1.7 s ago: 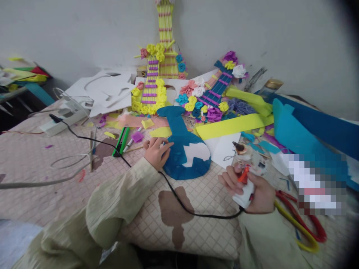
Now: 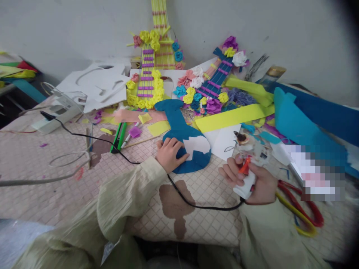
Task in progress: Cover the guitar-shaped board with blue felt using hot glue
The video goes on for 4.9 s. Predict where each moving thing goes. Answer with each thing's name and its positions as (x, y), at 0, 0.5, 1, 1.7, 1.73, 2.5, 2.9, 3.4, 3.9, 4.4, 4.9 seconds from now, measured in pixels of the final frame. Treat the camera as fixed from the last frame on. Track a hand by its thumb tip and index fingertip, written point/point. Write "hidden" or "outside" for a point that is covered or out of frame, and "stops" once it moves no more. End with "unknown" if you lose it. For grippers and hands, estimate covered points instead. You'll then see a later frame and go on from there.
white hot glue gun: (249, 155) (250, 156) (233, 159) (214, 158) (213, 158) (213, 158) (213, 158) (214, 158) (226, 154) (240, 151) (245, 153)
left hand: (189, 154)/(183, 149) (184, 157)/(182, 154) (177, 153)/(177, 154) (178, 151)/(177, 154) (178, 151)/(177, 153) (178, 151)/(177, 154) (178, 151)/(177, 154) (179, 151)/(177, 153) (178, 151)/(177, 154) (175, 148)/(178, 151) (147, 140)/(148, 142)
right hand: (248, 164)/(238, 164) (250, 164)/(236, 164) (217, 164)/(216, 165) (201, 163)/(206, 172) stops

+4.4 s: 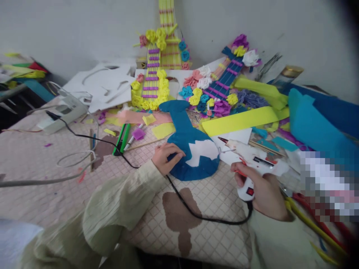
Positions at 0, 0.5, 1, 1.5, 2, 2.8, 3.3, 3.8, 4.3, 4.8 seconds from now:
white hot glue gun: (254, 159) (260, 162) stops
thin wooden stick: (144, 145) (147, 142) (176, 160) (178, 164) (181, 166) (186, 167) (188, 168) (189, 171) (195, 174) (188, 176)
left hand: (181, 152)/(183, 155) (151, 143)/(152, 145) (175, 156)/(175, 156) (177, 160)/(183, 157) (184, 165)/(185, 156) (187, 164)/(189, 151) (190, 167)/(192, 150) (195, 172)/(197, 148) (203, 179)/(203, 150) (191, 169)/(185, 171)
right hand: (237, 163)/(235, 172) (242, 165)/(239, 171) (243, 165)/(240, 171) stops

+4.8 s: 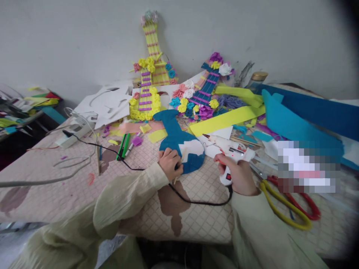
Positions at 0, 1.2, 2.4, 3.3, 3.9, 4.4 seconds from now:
thin wooden stick: (176, 169) (174, 158) (173, 159) (177, 159) (179, 161) (180, 164)
left hand: (181, 165)/(176, 167) (170, 157)/(177, 146) (176, 165)/(178, 143) (185, 170)/(185, 144) (189, 172)/(187, 143) (192, 171)/(191, 145)

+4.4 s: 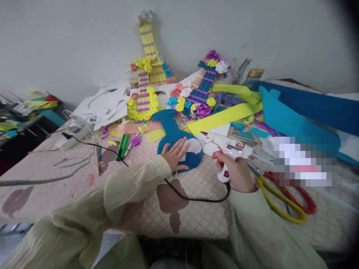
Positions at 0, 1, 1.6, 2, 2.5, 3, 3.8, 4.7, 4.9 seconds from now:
white hot glue gun: (227, 148) (226, 149) (225, 149) (223, 150) (199, 169) (191, 165) (188, 161) (185, 161) (184, 161)
thin wooden stick: (178, 163) (145, 145) (144, 149) stops
left hand: (190, 170)/(188, 144) (151, 149)/(148, 150) (170, 160)/(171, 159) (170, 163)/(170, 160) (169, 160)/(169, 162) stops
right hand: (216, 152)/(215, 158) (215, 153)/(215, 159) (213, 153)/(214, 159) (211, 155)/(212, 160) (190, 175)/(192, 183) (184, 170)/(186, 179) (182, 167)/(187, 179) (178, 168)/(186, 181) (178, 168)/(186, 182)

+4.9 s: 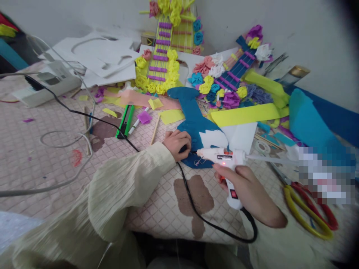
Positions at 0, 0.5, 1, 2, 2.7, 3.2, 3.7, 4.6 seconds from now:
white hot glue gun: (224, 157) (226, 157) (237, 157) (298, 177) (305, 178) (303, 177) (301, 176) (300, 177)
thin wooden stick: (155, 129) (155, 129) (155, 129) (190, 142) (194, 148) (192, 150) (193, 152) (194, 147)
left hand: (188, 150)/(187, 152) (188, 150)/(187, 151) (188, 151)/(188, 152) (185, 143)/(183, 143) (185, 148)/(193, 147) (182, 151)/(193, 151) (183, 151)/(194, 154) (189, 147)/(192, 147)
right hand: (213, 164)/(222, 184) (215, 164)/(223, 184) (226, 165)/(236, 186) (293, 183)/(276, 185) (298, 183)/(282, 190) (300, 185)/(279, 187) (299, 185)/(275, 187) (297, 184)/(275, 186)

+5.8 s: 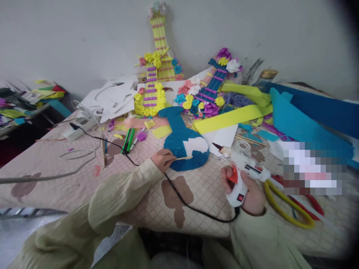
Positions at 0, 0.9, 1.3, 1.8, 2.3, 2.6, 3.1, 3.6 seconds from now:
white hot glue gun: (245, 166) (246, 168) (245, 167) (247, 167) (246, 166) (246, 167) (251, 168) (253, 170)
thin wooden stick: (179, 158) (179, 158) (181, 160) (179, 157) (148, 141) (142, 143) (142, 143) hidden
left hand: (173, 159)/(177, 159) (171, 159)/(178, 160) (175, 162)/(180, 161) (176, 156)/(179, 158) (151, 141)/(155, 141) (162, 146)/(160, 142) (170, 145)/(167, 139) unknown
right hand: (241, 172)/(230, 176) (241, 172)/(233, 179) (240, 172)/(230, 176) (243, 173)/(232, 177) (241, 173)/(230, 177) (241, 173)/(230, 177) (248, 175)/(235, 178) (252, 176)/(238, 178)

